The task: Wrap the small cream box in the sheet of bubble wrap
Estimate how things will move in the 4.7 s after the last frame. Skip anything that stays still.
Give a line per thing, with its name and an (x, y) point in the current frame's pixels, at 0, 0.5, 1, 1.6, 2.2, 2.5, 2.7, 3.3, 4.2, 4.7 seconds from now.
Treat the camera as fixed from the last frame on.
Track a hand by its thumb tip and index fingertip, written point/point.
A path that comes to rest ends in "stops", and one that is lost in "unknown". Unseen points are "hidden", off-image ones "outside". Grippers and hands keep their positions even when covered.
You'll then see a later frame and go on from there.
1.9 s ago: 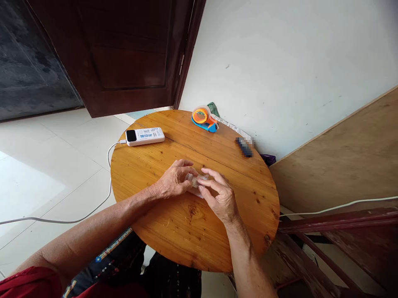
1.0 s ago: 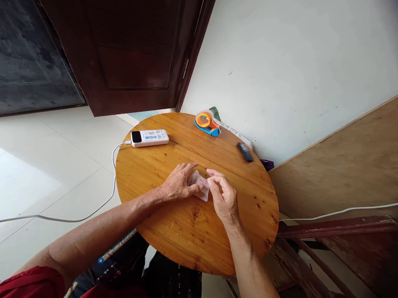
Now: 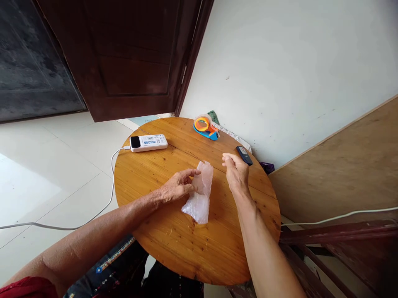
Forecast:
sheet of bubble wrap: (199, 195) (203, 193) (203, 187) (203, 181) (204, 188) (197, 202) (201, 194) (191, 193) (196, 190) (192, 193)
small cream box: hidden (203, 204) (199, 201) (201, 196) (201, 196) (201, 196) (200, 196) (246, 204) stops
left hand: (197, 188)/(202, 173) (190, 180)/(199, 169) (200, 183)/(190, 179) (183, 164)/(178, 163) (194, 170)/(193, 166) (186, 207)/(185, 205) (188, 211)/(197, 185) (191, 244)/(202, 206) (201, 217)/(198, 201) (206, 239)/(209, 212)
right hand: (227, 154)/(222, 156) (216, 172)/(212, 178) (217, 175)/(213, 178) (225, 175)/(224, 175) (219, 194)/(210, 197) (209, 222)/(209, 231) (210, 206)/(209, 197) (246, 208)/(252, 195) (206, 213)/(204, 194) (242, 206)/(250, 193)

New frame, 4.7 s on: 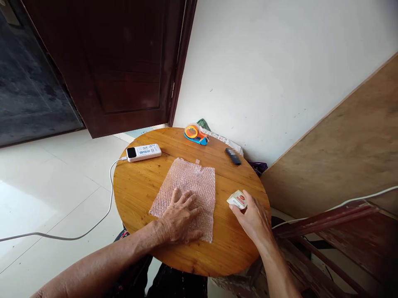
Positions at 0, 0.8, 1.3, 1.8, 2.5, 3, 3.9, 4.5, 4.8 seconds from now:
sheet of bubble wrap: (187, 195) (188, 200) (186, 200) (188, 198) (192, 183) (192, 189) (187, 183) (182, 182) (188, 181)
small cream box: (238, 200) (198, 188) (190, 192) (189, 193) hidden hidden hidden hidden hidden
left hand: (202, 237)/(203, 211) (180, 217)/(182, 194) (171, 229)/(177, 209) (174, 212)/(175, 216) (187, 190)/(184, 191) (185, 192)/(187, 188) (165, 186)/(165, 180) (173, 186)/(171, 180) (183, 188)/(182, 185)
right hand: (234, 203)/(240, 191) (194, 195)/(196, 178) (188, 199)/(189, 182) (200, 200)/(201, 181) (197, 189)/(198, 193) (195, 191)/(197, 194) (187, 198)/(182, 195) (185, 199)/(183, 196) (186, 197)/(182, 191)

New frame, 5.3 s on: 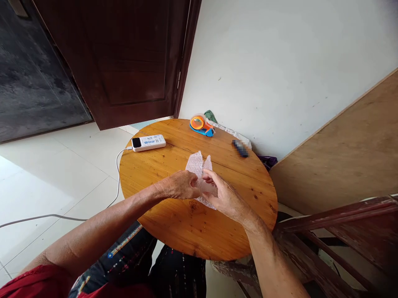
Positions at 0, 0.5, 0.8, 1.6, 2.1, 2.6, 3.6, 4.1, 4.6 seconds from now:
sheet of bubble wrap: (200, 177) (204, 179) (203, 178) (196, 173) (196, 174) (197, 177) (201, 178) (199, 191) (196, 195)
left hand: (195, 192)/(195, 191) (194, 188)/(194, 188) (195, 190)/(197, 186) (196, 194)/(201, 178) (196, 188)/(198, 174) (196, 189)/(203, 186) (194, 190)/(197, 184) (192, 188)/(196, 182) (182, 196)/(191, 190)
right hand: (202, 191)/(201, 172) (212, 190)/(218, 180) (210, 189)/(216, 175) (203, 190)/(198, 175) (204, 194)/(197, 168) (208, 182)/(206, 166) (201, 180)/(198, 176) (203, 193)/(197, 189) (203, 199)/(196, 188)

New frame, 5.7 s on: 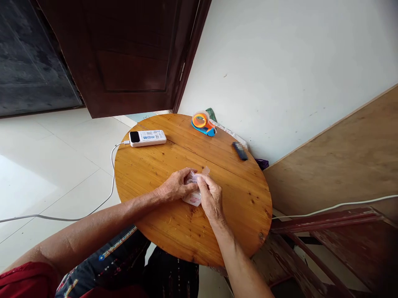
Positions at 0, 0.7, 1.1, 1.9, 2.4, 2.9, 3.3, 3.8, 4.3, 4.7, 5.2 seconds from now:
left hand: (199, 185)/(197, 173) (199, 188)/(195, 164) (197, 182)/(195, 164) (196, 179)/(198, 168) (195, 179)/(195, 167) (194, 180)/(195, 167) (195, 179)/(195, 167) (186, 171)/(186, 161) (189, 181)/(194, 174) (193, 183)/(194, 177) (189, 176)/(189, 172)
right hand: (199, 177)/(193, 176) (204, 176)/(198, 173) (203, 178)/(195, 177) (201, 181)/(193, 176) (198, 185)/(194, 180) (197, 184)/(194, 183) (197, 184)/(194, 181) (215, 180)/(212, 177) (208, 183)/(201, 180) (203, 186)/(197, 184) (208, 183)/(206, 179)

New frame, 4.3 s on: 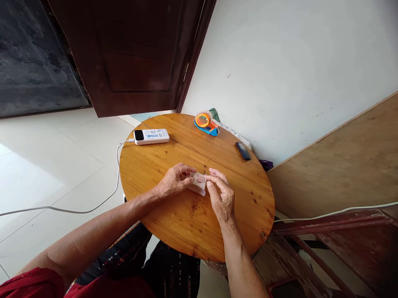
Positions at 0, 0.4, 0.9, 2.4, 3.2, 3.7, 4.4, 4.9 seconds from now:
sheet of bubble wrap: (198, 183) (198, 183) (196, 181) (200, 182) (200, 191) (200, 193) (204, 179) (201, 178)
small cream box: (198, 181) (198, 181) (197, 180) (199, 187) hidden hidden (201, 189) (197, 187)
left hand: (191, 179)/(196, 172) (195, 180)/(196, 175) (192, 173)/(191, 170) (195, 192)/(196, 161) (201, 188)/(205, 174) (202, 174)/(205, 170) (195, 161)/(197, 156) (198, 160)/(191, 163)
right hand: (210, 181)/(203, 178) (205, 184)/(199, 181) (209, 181)/(208, 178) (214, 166)/(210, 169) (221, 152)/(219, 156) (225, 158)/(223, 168) (222, 163)/(223, 166) (220, 160)/(218, 162)

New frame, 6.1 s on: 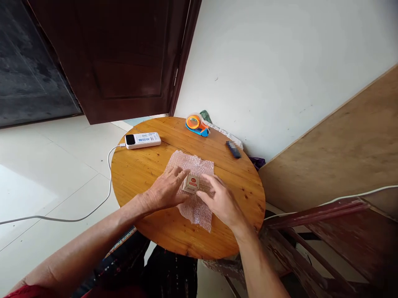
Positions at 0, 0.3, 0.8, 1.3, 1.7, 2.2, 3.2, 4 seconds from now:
sheet of bubble wrap: (193, 188) (191, 188) (189, 189) (189, 188) (188, 189) (185, 188) (185, 187) (187, 185)
small cream box: (191, 184) (230, 178) (240, 188) (240, 188) (240, 188) (240, 188) (207, 181) (191, 184)
left hand: (185, 195)/(189, 172) (190, 214)/(189, 177) (191, 216)/(190, 178) (185, 194)/(180, 171) (195, 189)/(196, 170) (196, 238)/(201, 204) (177, 223)/(179, 215) (177, 214)/(177, 212)
right hand: (197, 191)/(197, 177) (228, 183)/(234, 172) (209, 189)/(206, 178) (196, 182)/(200, 170) (198, 181)/(200, 168) (201, 179)/(201, 171) (204, 187)/(208, 171) (197, 215)/(194, 208)

